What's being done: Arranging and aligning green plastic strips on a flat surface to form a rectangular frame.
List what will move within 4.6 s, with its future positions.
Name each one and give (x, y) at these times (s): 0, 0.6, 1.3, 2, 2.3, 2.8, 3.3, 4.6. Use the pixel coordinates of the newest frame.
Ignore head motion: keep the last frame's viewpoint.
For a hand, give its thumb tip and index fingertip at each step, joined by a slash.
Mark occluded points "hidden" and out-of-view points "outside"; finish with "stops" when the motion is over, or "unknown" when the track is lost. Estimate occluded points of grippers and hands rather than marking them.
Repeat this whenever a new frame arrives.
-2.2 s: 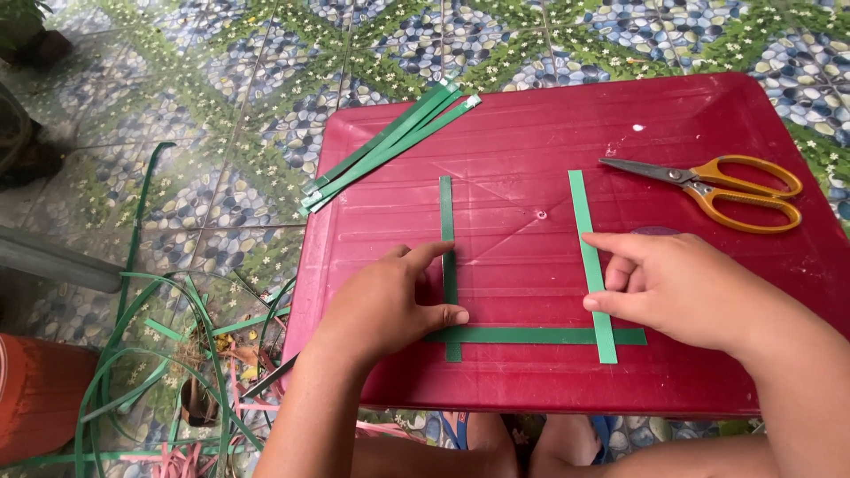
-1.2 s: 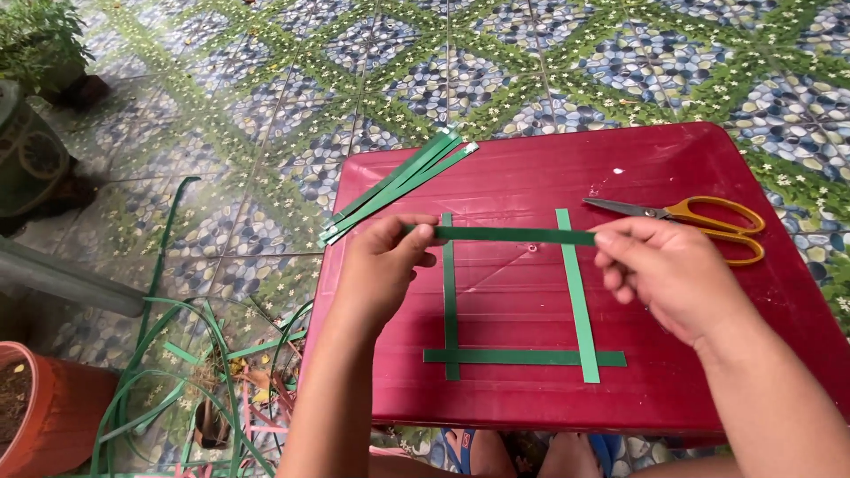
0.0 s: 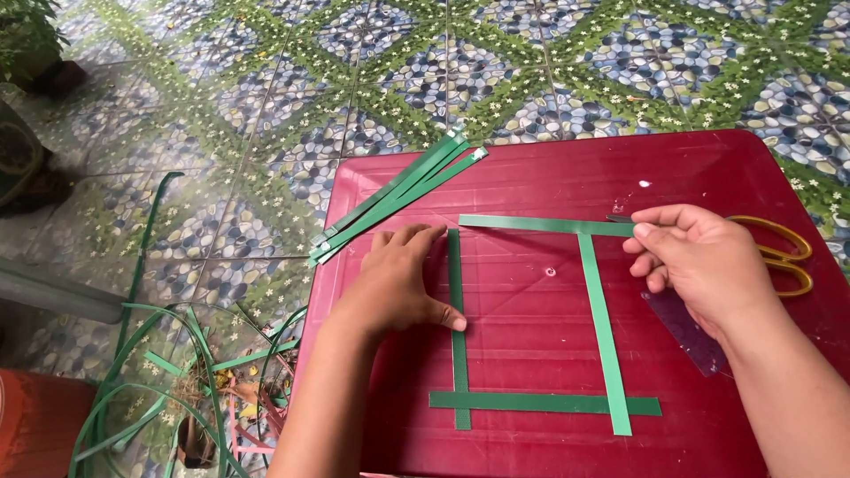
dark green plastic strip: (551, 226) (549, 222) (539, 235) (532, 240) (529, 241) stops
left hand: (464, 333)/(442, 226) (467, 317)/(438, 215) (445, 274)/(431, 223) (437, 259)/(435, 229) (439, 257)/(436, 229) (436, 256)/(438, 232) (434, 256)/(437, 234) (430, 260)/(433, 237)
right hand: (636, 229)/(632, 222) (643, 225)/(634, 217) (633, 233)/(620, 226) (624, 240)/(609, 231) (620, 239)/(606, 230) (621, 238)/(606, 229) (617, 241)/(605, 231) (618, 249)/(607, 225)

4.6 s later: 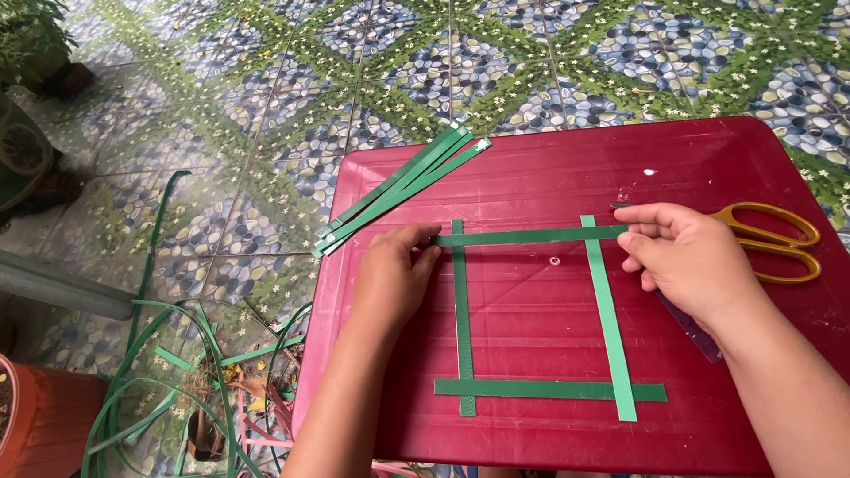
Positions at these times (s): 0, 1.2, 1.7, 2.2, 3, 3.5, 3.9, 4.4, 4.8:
left hand: (435, 252)/(438, 229) (435, 252)/(438, 228) (435, 242)/(437, 228) (440, 238)/(440, 231) (448, 250)/(444, 249) (437, 242)/(438, 240) (438, 239)/(438, 231) (441, 246)/(442, 240) (440, 250)/(443, 243)
right hand: (624, 239)/(613, 215) (624, 241)/(611, 219) (622, 240)/(612, 217) (618, 236)/(615, 235) (623, 239)/(623, 227) (614, 237)/(614, 225) (619, 229)/(613, 222) (612, 236)/(604, 235) (611, 237)/(600, 224)

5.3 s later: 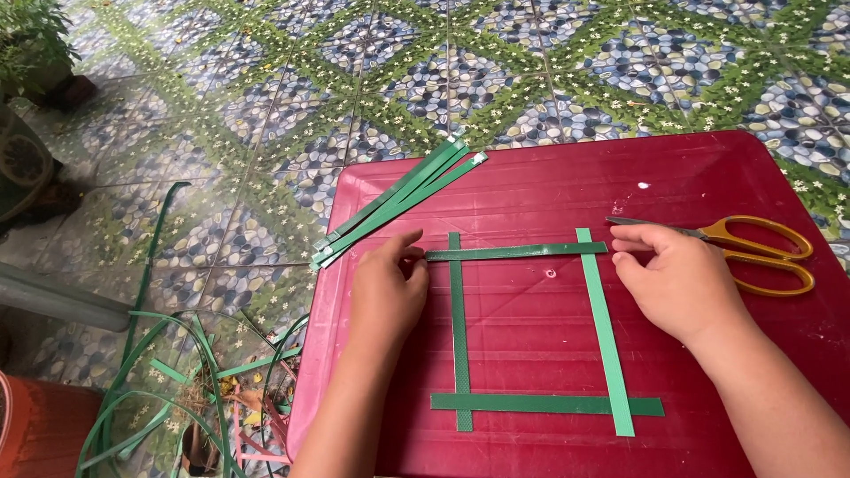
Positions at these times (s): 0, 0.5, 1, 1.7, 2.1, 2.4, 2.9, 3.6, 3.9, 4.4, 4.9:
left hand: (413, 266)/(421, 233) (419, 266)/(423, 232) (421, 266)/(423, 231) (423, 267)/(425, 232) (417, 267)/(420, 239) (435, 383)/(442, 359) (442, 417)/(440, 386) (435, 423)/(444, 400) (454, 316)/(450, 306) (544, 275)/(543, 243) (533, 244)/(544, 242)
right hand: (624, 255)/(613, 236) (622, 259)/(610, 231) (622, 258)/(609, 229) (625, 257)/(612, 230) (632, 258)/(620, 227) (626, 348)/(624, 351) (631, 402)/(642, 389) (645, 416)/(651, 408) (626, 284)/(622, 289) (594, 289)/(605, 282) (590, 293)/(603, 276)

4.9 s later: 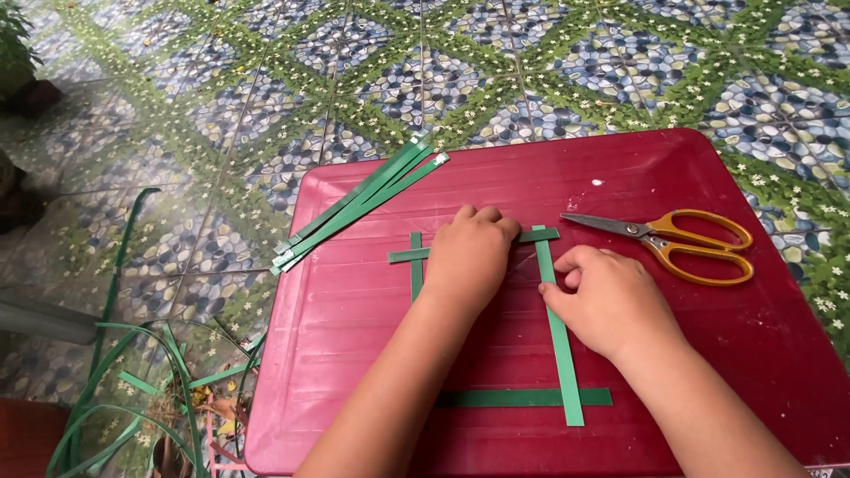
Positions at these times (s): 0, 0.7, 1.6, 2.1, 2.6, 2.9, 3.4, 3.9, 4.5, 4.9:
dark green plastic strip: (474, 246) (463, 258) (486, 379) (491, 379) (499, 399) (489, 400) (501, 398) (502, 396) (496, 400) (497, 402)
left hand: (493, 242)/(505, 240) (479, 262)/(488, 258) (495, 327)/(487, 333) (493, 330)/(485, 335) (472, 309)/(468, 321) (466, 311)/(464, 306) (448, 306)/(443, 320) (441, 303)/(439, 316) (441, 310)/(436, 321) (441, 313)/(430, 324)
right hand: (547, 288)/(561, 272) (559, 278)/(563, 261) (500, 309)/(504, 333) (499, 314)/(504, 327) (486, 336)/(497, 352) (476, 355)/(482, 374) (478, 360)/(479, 381) (475, 356)/(482, 380) (471, 365)/(481, 393) (472, 368)/(476, 389)

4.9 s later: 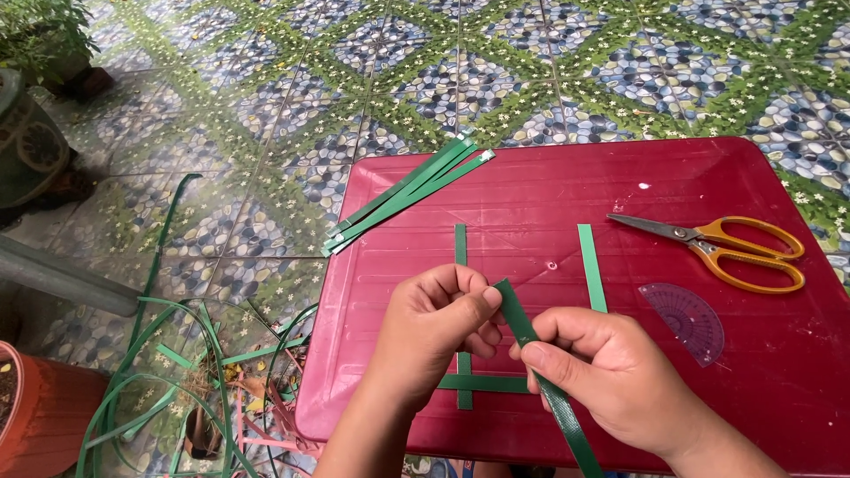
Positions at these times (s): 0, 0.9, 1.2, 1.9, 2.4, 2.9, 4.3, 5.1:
dark green plastic strip: (550, 384) (547, 386) (537, 392) (541, 384) (550, 381) (555, 382) (548, 390) (539, 409)
left hand: (499, 296)/(487, 305) (497, 293)/(488, 306) (495, 302)/(490, 310) (480, 298)/(471, 305) (507, 297)/(495, 281) (498, 293)/(498, 296) (505, 299)/(502, 293) (515, 337)/(549, 347)
right hand: (525, 351)/(526, 372) (520, 347)/(528, 375) (513, 355)/(530, 385) (517, 345)/(548, 368) (528, 347)/(554, 368) (528, 345)/(553, 370) (523, 348)/(542, 373) (559, 320)/(555, 351)

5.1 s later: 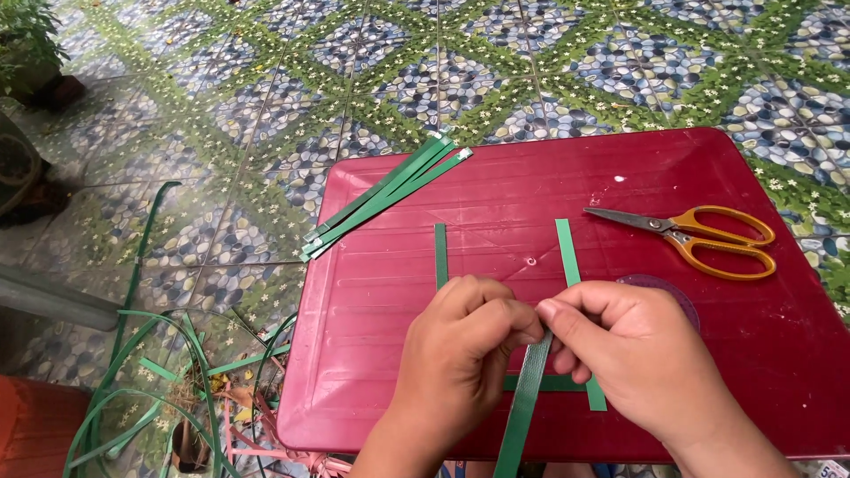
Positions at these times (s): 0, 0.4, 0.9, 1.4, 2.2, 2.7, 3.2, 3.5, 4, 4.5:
dark green plastic strip: (525, 398) (531, 382) (604, 322) (660, 286) (590, 279) (611, 247) (593, 254) (597, 253) (572, 274) (548, 302)
clear tape piece: hidden (561, 332) (597, 341) (354, 403) (431, 316) (407, 302) (435, 275) (439, 261) (428, 257) (448, 264)
left hand: (498, 327)/(531, 335) (506, 321)/(538, 348) outside/(562, 400) (375, 315)/(340, 323) (446, 275)/(455, 282) (433, 267)/(440, 268) (407, 257)/(430, 262) (465, 280)/(435, 255) (452, 275)/(424, 253) (408, 260)/(426, 284)
right hand: (543, 308)/(539, 340) (586, 274)/(579, 296) (673, 227)/(678, 234) (757, 215)/(747, 229) (702, 218)/(696, 218) (716, 217)/(710, 218) (719, 218)/(709, 217) (727, 217)/(713, 214) (689, 263)/(665, 261) (610, 333)/(620, 367)

